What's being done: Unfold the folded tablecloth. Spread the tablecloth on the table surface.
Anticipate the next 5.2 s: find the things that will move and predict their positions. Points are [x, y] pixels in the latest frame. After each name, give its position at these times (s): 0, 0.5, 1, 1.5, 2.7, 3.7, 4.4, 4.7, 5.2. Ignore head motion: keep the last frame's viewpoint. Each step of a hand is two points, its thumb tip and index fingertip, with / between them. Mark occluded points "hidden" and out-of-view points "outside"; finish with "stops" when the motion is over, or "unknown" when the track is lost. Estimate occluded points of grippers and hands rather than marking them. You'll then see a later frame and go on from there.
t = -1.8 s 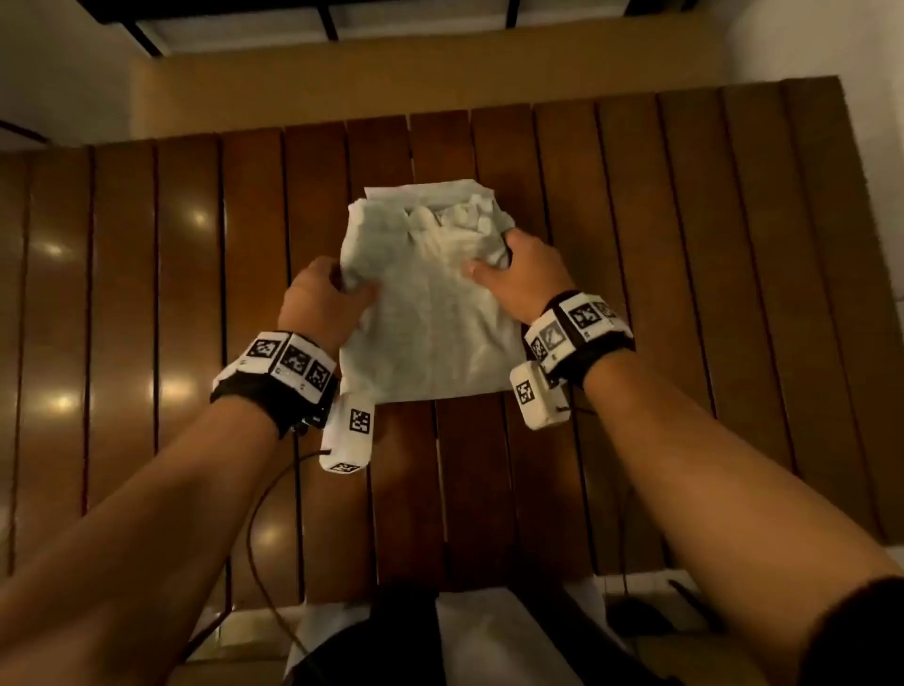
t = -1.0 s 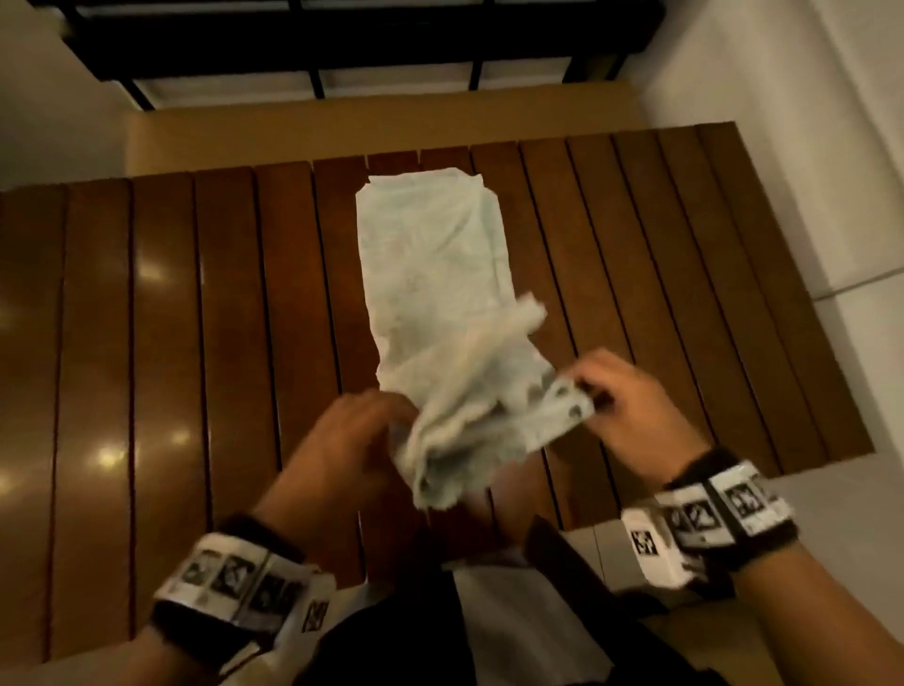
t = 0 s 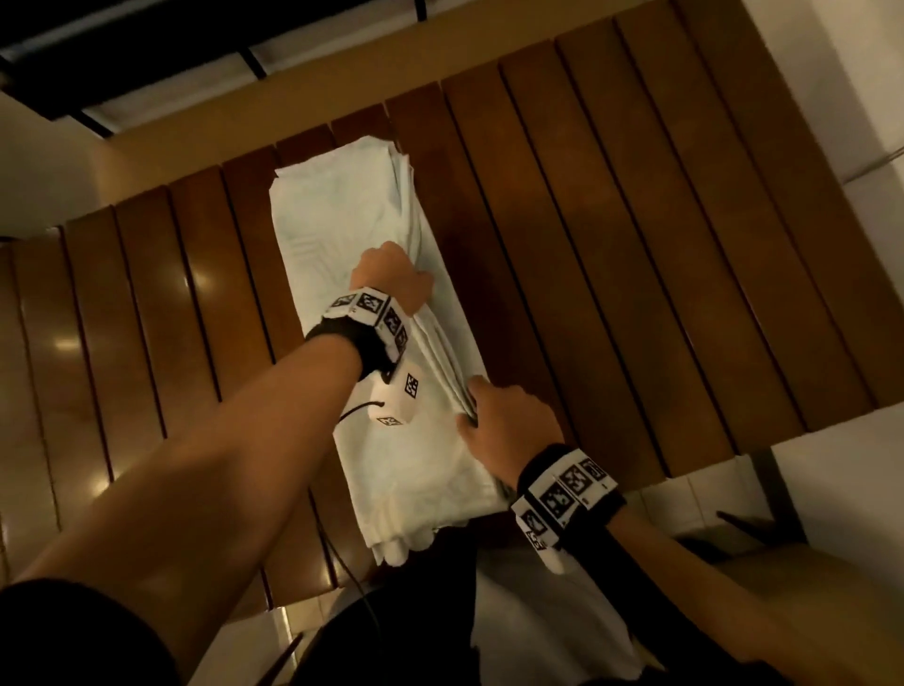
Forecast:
pale green leaf-patterned tablecloth: [403, 354] [301, 352] [271, 389] [317, 381] [389, 357] [374, 353] [411, 341] [408, 349] [385, 269]
left hand: [429, 273]/[392, 265] [203, 320]/[190, 311] [236, 334]/[226, 314] [388, 267]/[365, 259] [175, 556]/[216, 518] [213, 480]/[205, 480] [245, 345]/[263, 321] [280, 294]/[257, 254] [166, 110]/[137, 72]
right hand: [456, 412]/[471, 398] [214, 494]/[235, 485] [276, 449]/[317, 425] [395, 417]/[400, 390] [507, 402]/[508, 380] [268, 528]/[311, 483] [521, 327]/[515, 298] [492, 264]/[504, 234] outside

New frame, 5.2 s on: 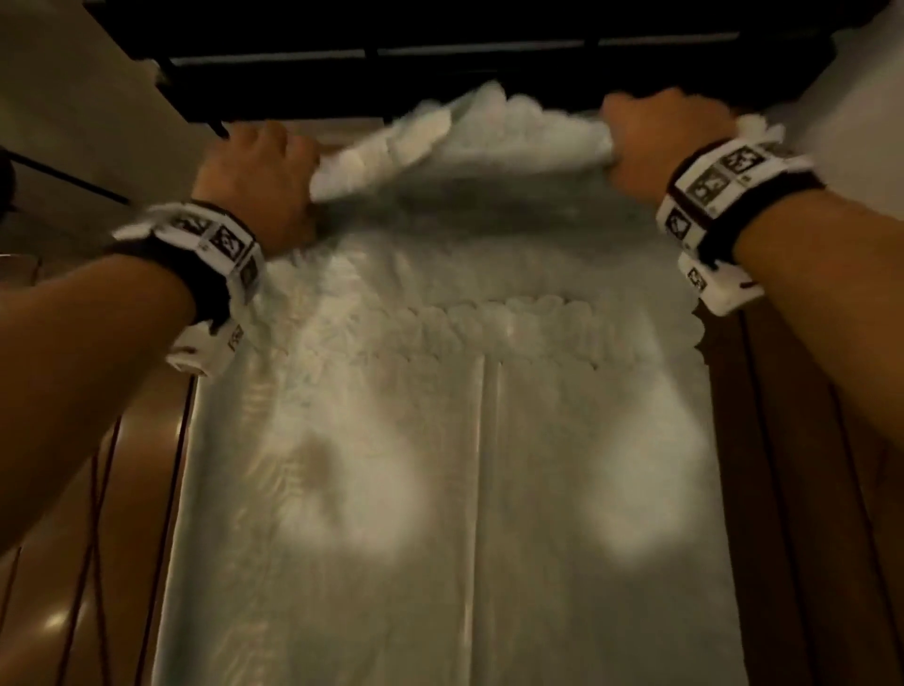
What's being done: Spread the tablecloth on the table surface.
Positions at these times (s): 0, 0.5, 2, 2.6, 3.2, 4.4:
pale green leaf-patterned tablecloth: [459, 396] [456, 422] [452, 551] [441, 573] [439, 522] [459, 487]
left hand: [311, 207]/[297, 164] [283, 260]/[276, 220] outside outside outside [587, 344]/[575, 323]
right hand: [614, 159]/[622, 137] [610, 253]/[635, 204] outside outside outside [595, 561]/[623, 524]

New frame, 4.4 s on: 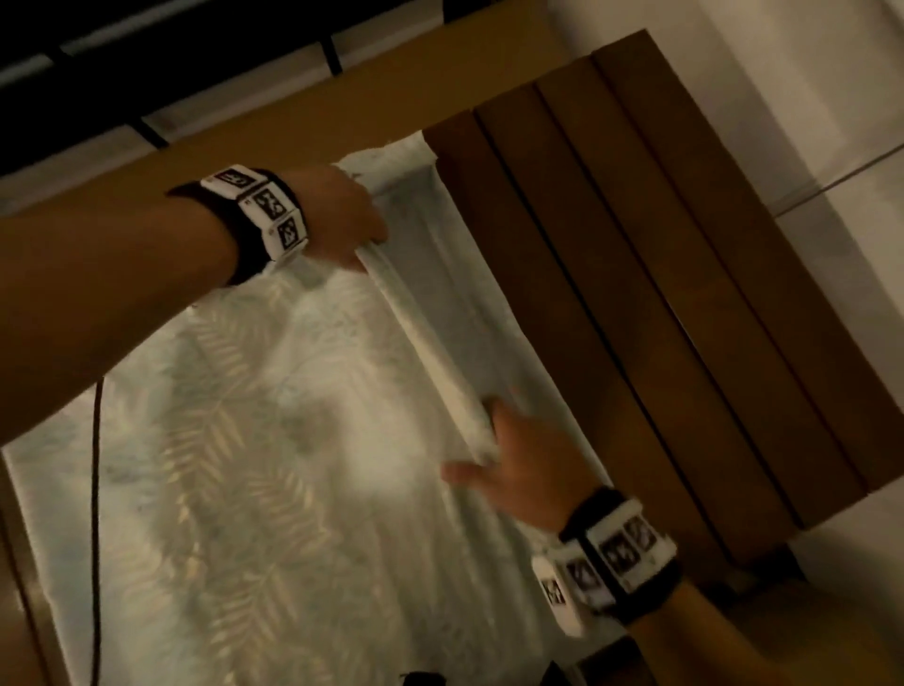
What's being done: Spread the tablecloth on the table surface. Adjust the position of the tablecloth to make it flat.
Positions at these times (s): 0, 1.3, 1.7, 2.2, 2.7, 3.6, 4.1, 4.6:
pale green leaf-patterned tablecloth: [311, 460] outside outside outside outside outside outside outside
left hand: [371, 268]/[356, 253] outside outside outside outside outside outside outside
right hand: [438, 462]/[466, 416] outside outside outside outside outside outside outside

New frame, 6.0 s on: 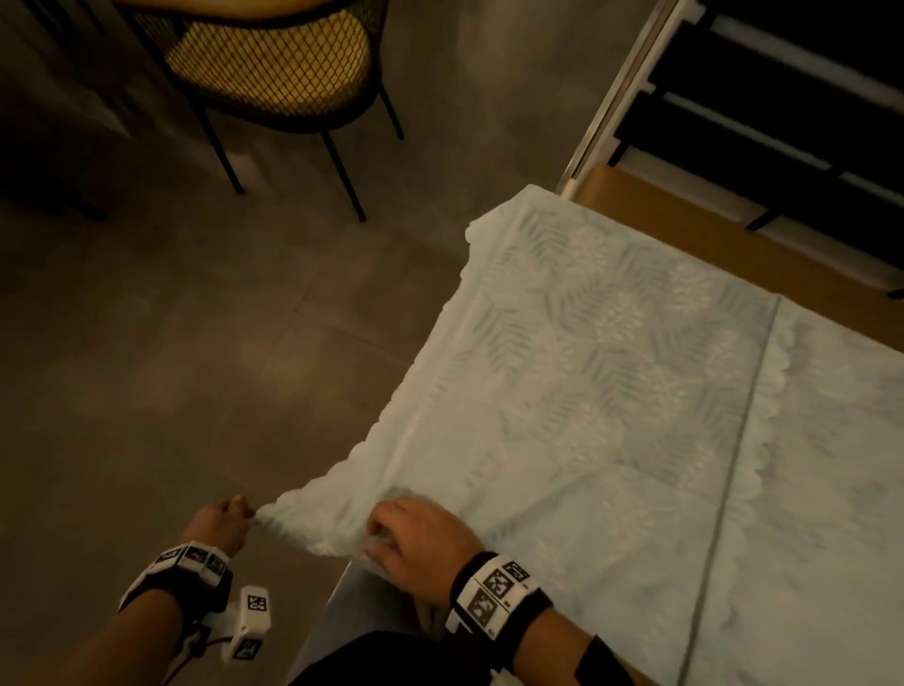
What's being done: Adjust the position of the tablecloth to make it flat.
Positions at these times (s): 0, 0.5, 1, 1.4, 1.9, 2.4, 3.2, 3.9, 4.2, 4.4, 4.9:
pale green leaf-patterned tablecloth: [636, 438] [701, 481] [701, 481] [664, 435] [641, 403] [681, 454] [802, 520] [877, 554] outside outside outside
left hand: [241, 501]/[250, 524] [390, 377]/[391, 390] [563, 218]/[546, 203] [567, 196]/[562, 198] [544, 175]/[540, 183] [595, 247]/[601, 239] [784, 394]/[761, 393] outside outside outside outside
right hand: [368, 543]/[374, 535] [589, 520]/[586, 522] [813, 404]/[811, 409] [799, 301]/[796, 299] [784, 286]/[780, 288] [742, 401]/[764, 417] [795, 533]/[786, 534] outside outside outside outside

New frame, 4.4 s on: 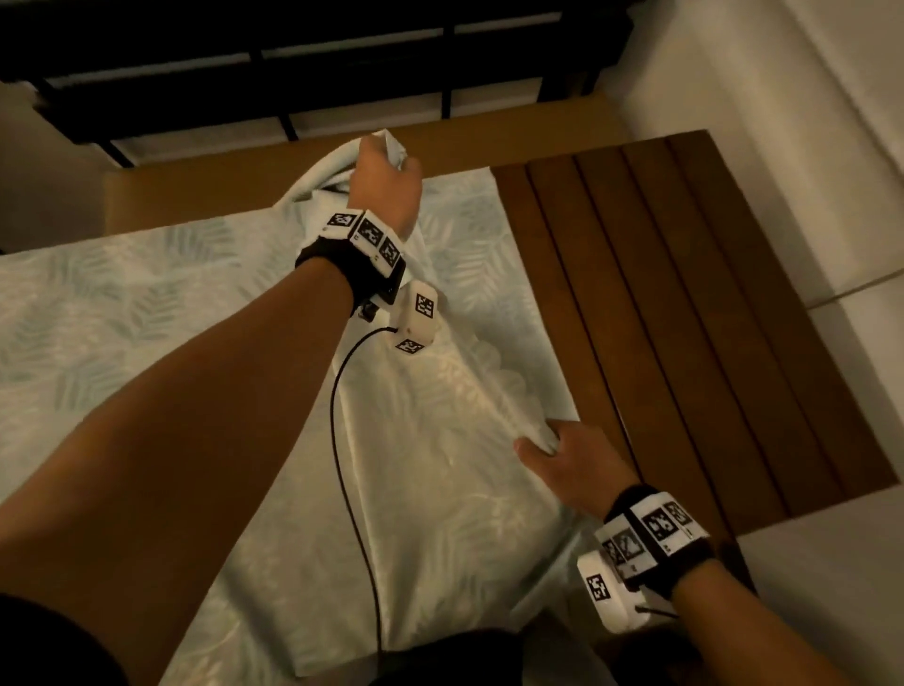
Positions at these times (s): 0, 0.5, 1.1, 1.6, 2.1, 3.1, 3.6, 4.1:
pale green leaf-patterned tablecloth: [360, 431] [534, 380] [678, 337] [599, 362] [488, 380] [511, 372] stops
left hand: [403, 157]/[394, 153] [605, 127]/[584, 119] [847, 172]/[828, 152] [642, 470]/[612, 441] [592, 572]/[584, 573] [514, 235]/[462, 199] [533, 292]/[489, 270] [521, 625]/[515, 603]
right hand: [514, 441]/[524, 458] [682, 399]/[691, 414] outside [809, 478]/[788, 439] [777, 489]/[782, 491] [666, 191]/[659, 155] [707, 257]/[698, 233] [681, 562]/[674, 544]

